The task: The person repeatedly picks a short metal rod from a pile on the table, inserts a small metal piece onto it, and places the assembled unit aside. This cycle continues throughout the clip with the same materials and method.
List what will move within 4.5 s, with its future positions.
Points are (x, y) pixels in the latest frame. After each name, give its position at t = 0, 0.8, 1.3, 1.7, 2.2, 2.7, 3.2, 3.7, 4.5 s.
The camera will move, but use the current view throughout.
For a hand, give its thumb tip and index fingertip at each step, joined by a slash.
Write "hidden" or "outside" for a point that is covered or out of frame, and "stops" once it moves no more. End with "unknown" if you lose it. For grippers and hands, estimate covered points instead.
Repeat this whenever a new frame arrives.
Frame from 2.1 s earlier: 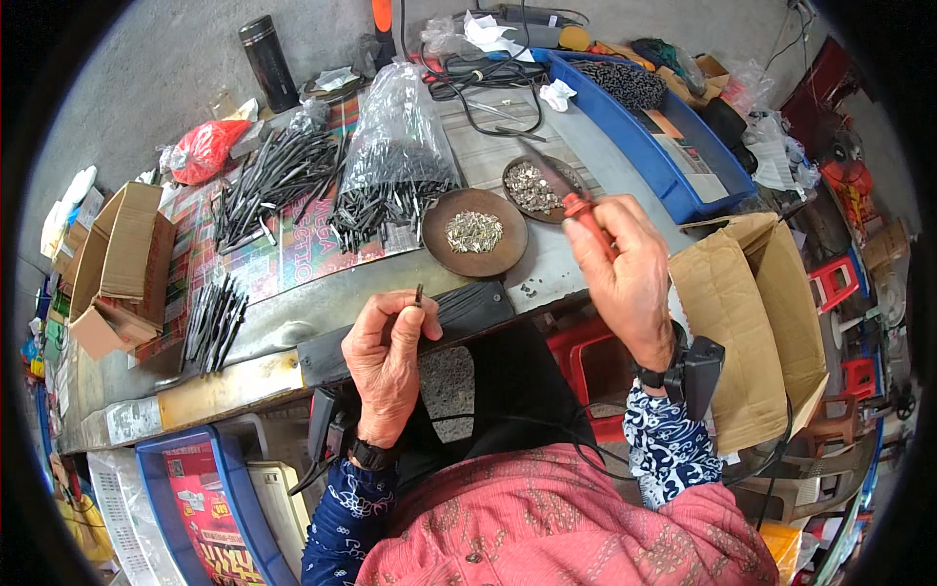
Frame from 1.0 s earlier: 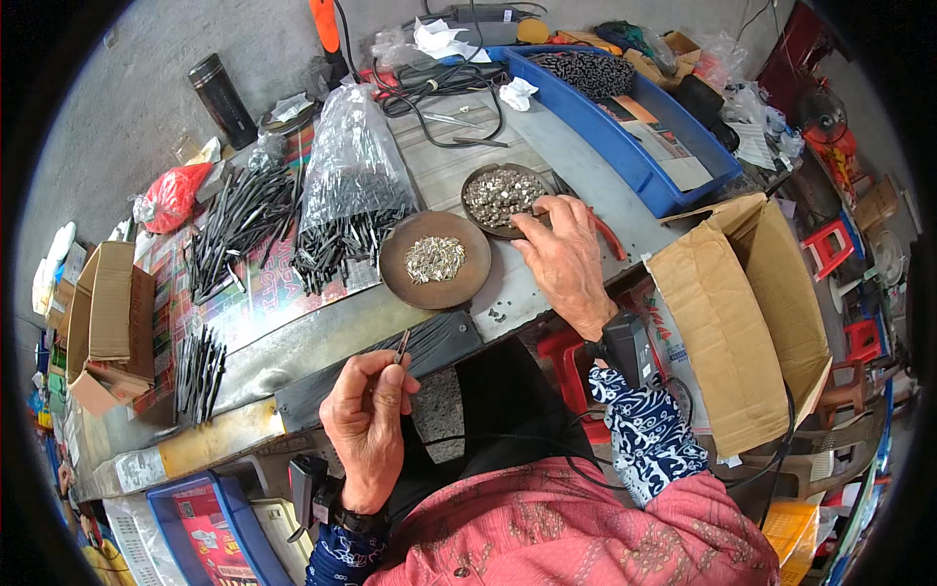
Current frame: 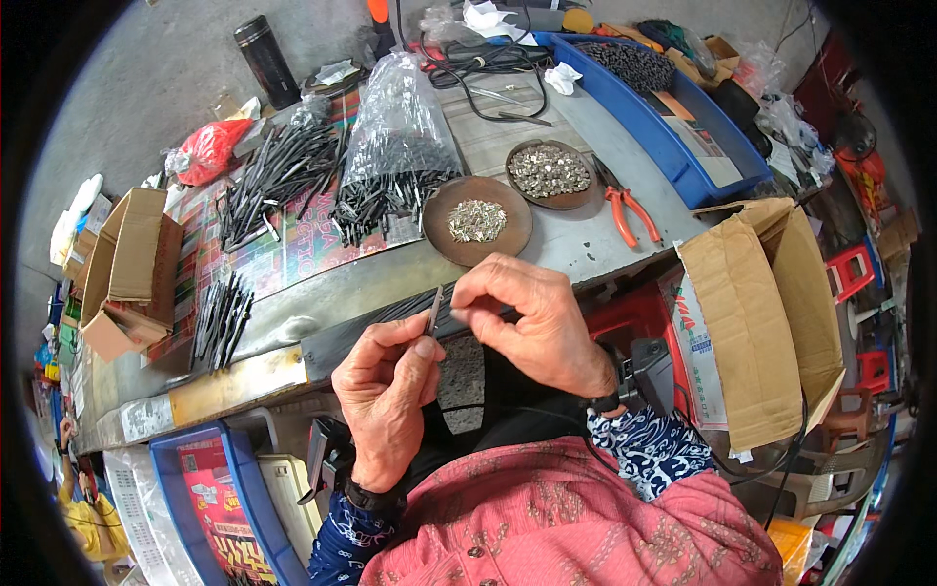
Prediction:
thin black rod: (432, 321) (429, 344) (430, 345) (435, 353) (439, 356) (441, 354) (434, 353) (439, 354) (416, 346)
small silver metal clip: (451, 311) (428, 345) (428, 346) (434, 354) (438, 358) (440, 355) (432, 355) (437, 355) hidden
left hand: (424, 342)/(426, 318) (424, 362)/(415, 348) (424, 364)/(414, 356) (428, 369)/(419, 364) (433, 372)/(424, 368) (431, 370)/(421, 362) (423, 371)/(418, 362) (427, 371)/(422, 362) (409, 367)/(410, 348)
right hand: (466, 312)/(462, 300) (449, 345)/(443, 326) (441, 357)/(433, 335) (447, 360)/(436, 342) (454, 363)/(442, 345) (459, 361)/(445, 345) (445, 361)/(437, 344) (451, 362)/(441, 346) (424, 360)/(421, 348)

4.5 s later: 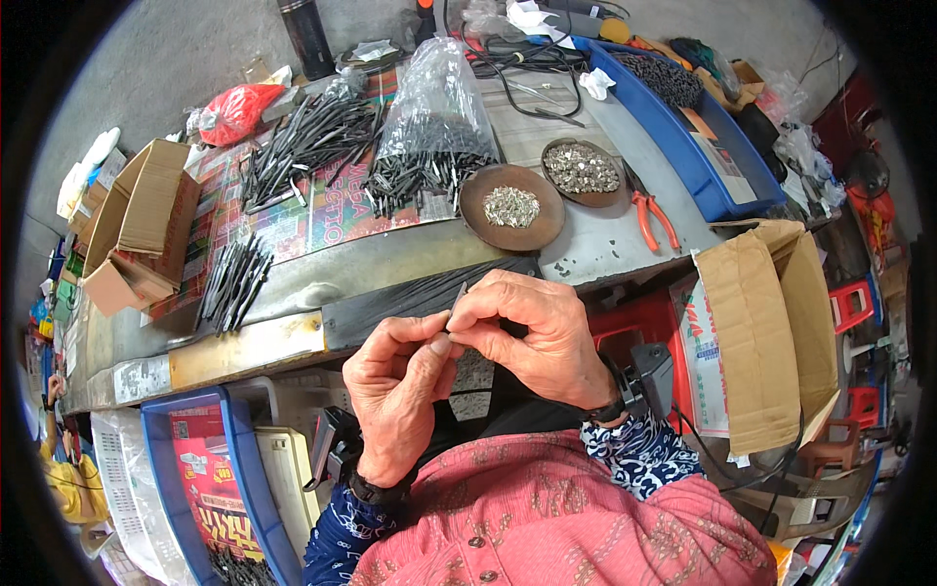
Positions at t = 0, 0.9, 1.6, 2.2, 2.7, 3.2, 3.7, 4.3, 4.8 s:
thin black rod: (451, 318) (443, 331) (430, 323) (417, 318) (418, 308) (418, 305) (394, 325) (423, 283) (407, 316)
small silver metal clip: hidden (441, 346) (430, 336) (418, 330) hidden hidden hidden hidden (410, 321)
left hand: (442, 340)/(444, 321) (429, 356)/(431, 336) (420, 348)/(419, 331) (406, 345)/(405, 329) (406, 343)/(403, 335) (408, 341)/(404, 335) (379, 341)/(383, 332) (405, 305)/(416, 289) (399, 337)/(398, 319)
right hand: (457, 333)/(458, 319) (449, 346)/(470, 322) (437, 336)/(455, 302) (412, 323)/(445, 245) (405, 322)/(431, 320) (406, 322)/(438, 321) (452, 270)/(478, 281) (444, 277)/(467, 280) (409, 340)/(435, 324)

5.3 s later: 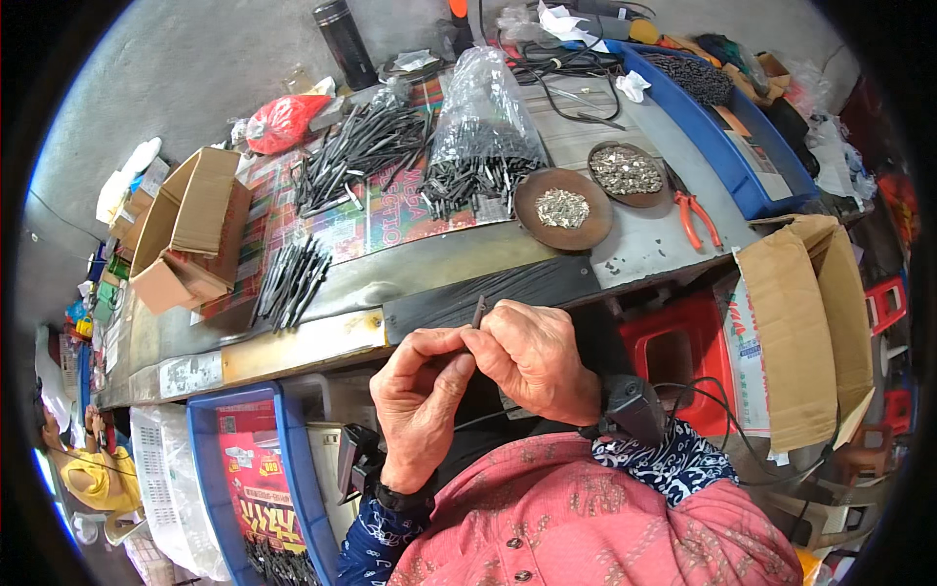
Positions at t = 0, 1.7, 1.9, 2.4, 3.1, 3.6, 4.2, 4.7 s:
thin black rod: (476, 321) (302, 260) hidden hidden hidden hidden hidden hidden
thin black rod: hidden hidden hidden hidden hidden (359, 173) (439, 311) (452, 300)
left hand: (466, 361)/(463, 340) (321, 278)/(320, 268) (341, 266)/(340, 258) (349, 228)/(347, 220) (392, 174)/(382, 178) (368, 196)/(362, 196) (434, 312)/(430, 302) (463, 310)/(460, 301)
right hand: (468, 331)/(493, 342) (557, 262)/(562, 224) (559, 262)/(564, 228) (560, 260)/(566, 247) (563, 263)/(565, 243) (562, 265)/(563, 230) (560, 257)/(559, 244) (574, 243)/(578, 240)

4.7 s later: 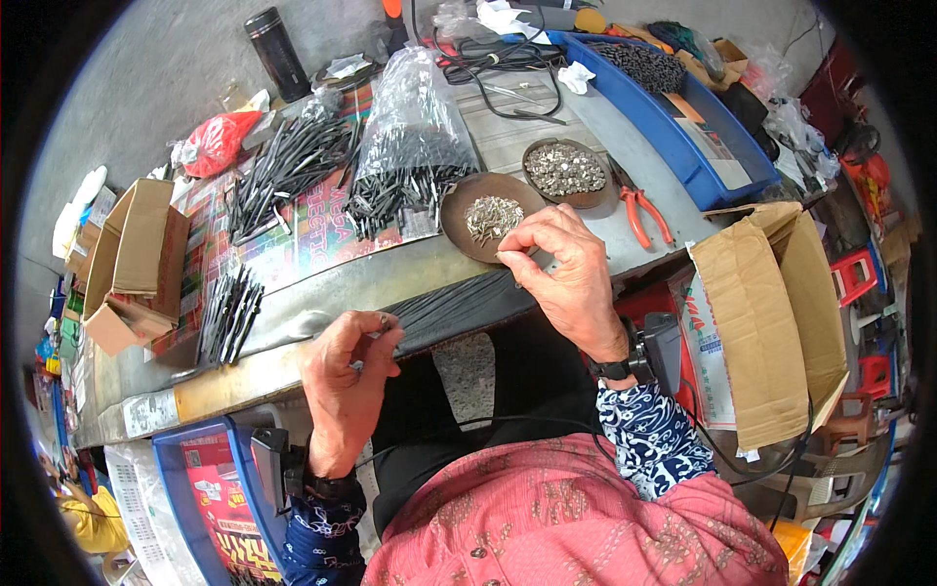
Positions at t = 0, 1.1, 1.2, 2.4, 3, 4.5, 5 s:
thin black rod: (381, 327) (421, 355) (421, 355) (419, 339) (384, 334) (408, 355) (421, 363)
short black rod tip: hidden hidden hidden hidden (402, 228) (417, 350) (423, 355)
left hand: (393, 337)/(388, 328) (436, 373)/(424, 361) (435, 371)/(423, 361) (419, 350)/(426, 345) (383, 338)/(387, 346) (402, 362)/(415, 364) (412, 371)/(426, 370)
right hand: (507, 256)/(510, 252) (434, 347)/(437, 340) (434, 347)/(437, 340) (426, 341)/(420, 331) (416, 217)/(420, 219) (427, 325)/(420, 313) (428, 330)/(423, 319)

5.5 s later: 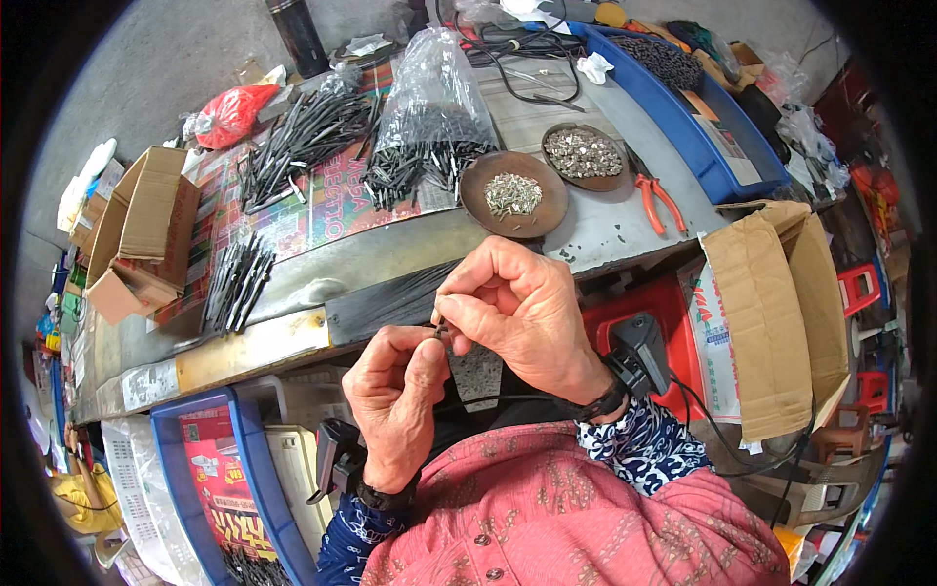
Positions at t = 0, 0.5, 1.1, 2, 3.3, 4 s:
red-handled pliers: (646, 185) (646, 185) (644, 185) (433, 251) (626, 156) (649, 177)
thin black rod: (438, 334) (435, 324) (397, 268) (416, 272) (419, 265) (439, 282)
short black rod tip: (441, 325) (437, 315) (398, 256) (416, 266) (421, 255) (444, 270)
left hand: (431, 341)/(440, 343) (433, 328)/(436, 334) (401, 283)/(408, 274) (413, 278)/(420, 273) (416, 272)/(424, 271) (430, 294)/(431, 285)
right hand: (441, 303)/(447, 295) (435, 300)/(446, 292) (634, 198)/(657, 175) (461, 277)/(457, 249) (620, 171)/(637, 178) (598, 193)/(612, 173)

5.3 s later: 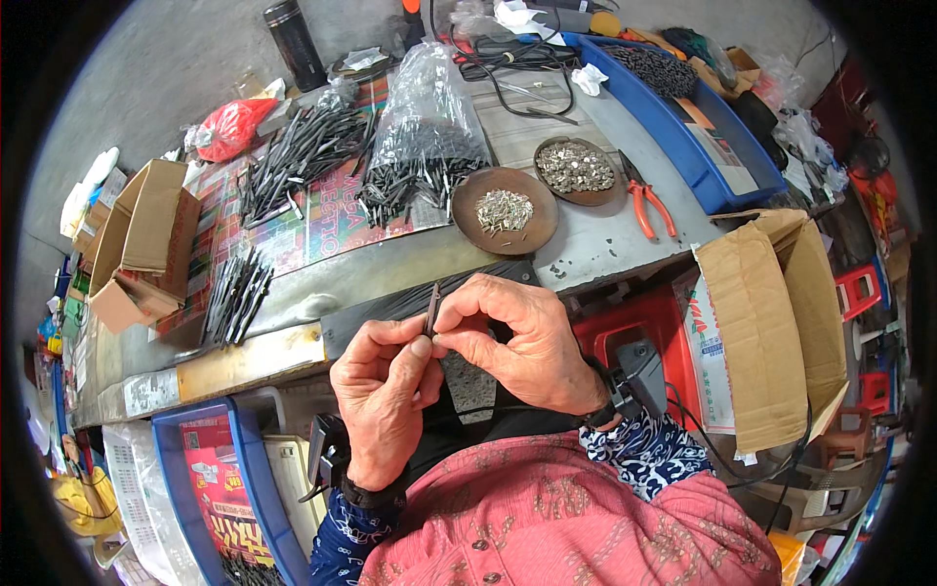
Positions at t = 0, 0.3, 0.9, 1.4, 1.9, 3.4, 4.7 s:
thin black rod: (430, 321) (431, 326) (425, 338) (412, 322) (415, 321) (408, 321) (363, 339)
short black rod tip: (435, 296) (437, 302) (439, 320) (416, 301) (418, 299) (411, 305) (373, 328)
small silver metal clip: (433, 337) (431, 342) (423, 337) (416, 333) hidden hidden (365, 338)
left hand: (420, 342)/(422, 323) (421, 349)/(423, 330) (409, 351)/(414, 344) (403, 347)/(402, 330) (407, 345)/(408, 327) (401, 352)/(404, 338) (348, 360)/(356, 341)
right hand: (441, 340)/(446, 323) (439, 343)/(442, 329) (433, 337)/(459, 295) (423, 335)/(428, 320) (412, 330)/(436, 325) (397, 342)/(433, 331) (433, 290)/(457, 295)

